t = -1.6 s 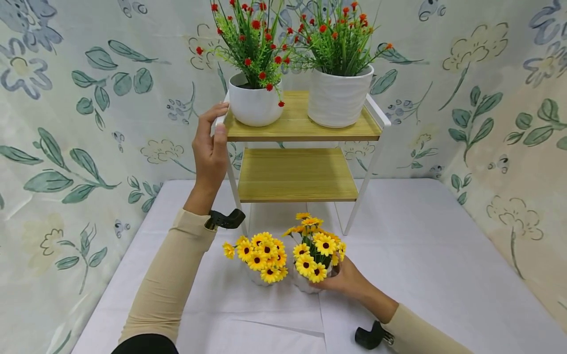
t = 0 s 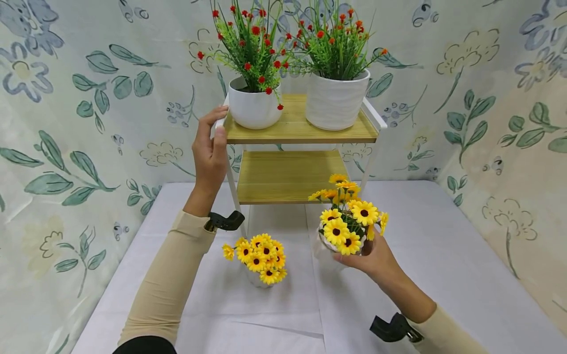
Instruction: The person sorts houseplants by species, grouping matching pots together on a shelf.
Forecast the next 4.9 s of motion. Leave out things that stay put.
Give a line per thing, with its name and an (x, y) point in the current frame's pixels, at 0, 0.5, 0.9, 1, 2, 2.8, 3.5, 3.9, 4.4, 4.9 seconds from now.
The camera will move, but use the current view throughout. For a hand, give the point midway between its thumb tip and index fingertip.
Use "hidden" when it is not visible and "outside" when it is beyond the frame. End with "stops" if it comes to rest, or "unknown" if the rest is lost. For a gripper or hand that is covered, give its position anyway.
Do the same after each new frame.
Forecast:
yellow sunflowers in ribbed white pot with twine: (344, 225) (340, 209) (334, 195) (333, 192) (326, 173) (324, 169) stops
right hand: (348, 232) (344, 214) (337, 201) (335, 197) (330, 172) (327, 165) (328, 161) (328, 161) (330, 167) (332, 184)

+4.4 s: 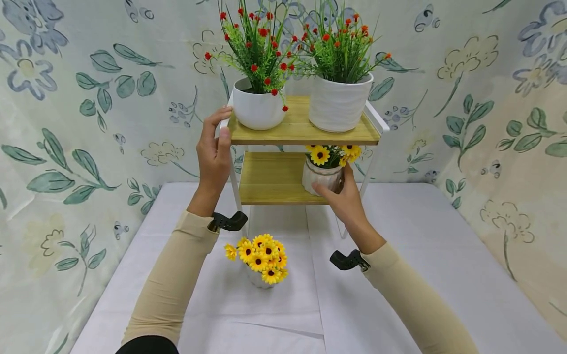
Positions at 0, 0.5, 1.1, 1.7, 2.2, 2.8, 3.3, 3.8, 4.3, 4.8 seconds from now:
right hand: (332, 169) (334, 186) (326, 216) (309, 239) (295, 255) (279, 265) (271, 263) (269, 262) (270, 260) (276, 257)

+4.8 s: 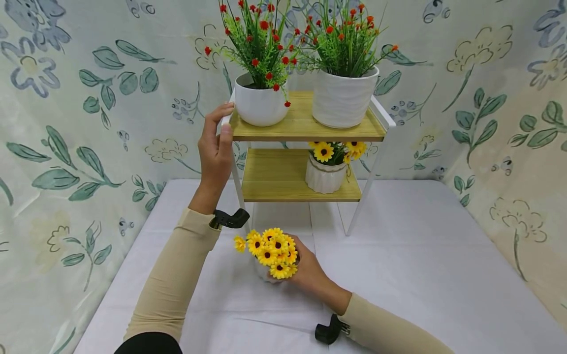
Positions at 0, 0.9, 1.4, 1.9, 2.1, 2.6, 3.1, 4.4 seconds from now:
dense yellow sunflowers in small white pot: (272, 256) (287, 233) (286, 214) (281, 191) (278, 178) (273, 168) (271, 165) hidden
right hand: (279, 255) (293, 233) (291, 216) (286, 193) (283, 183) (280, 170) (279, 164) unknown

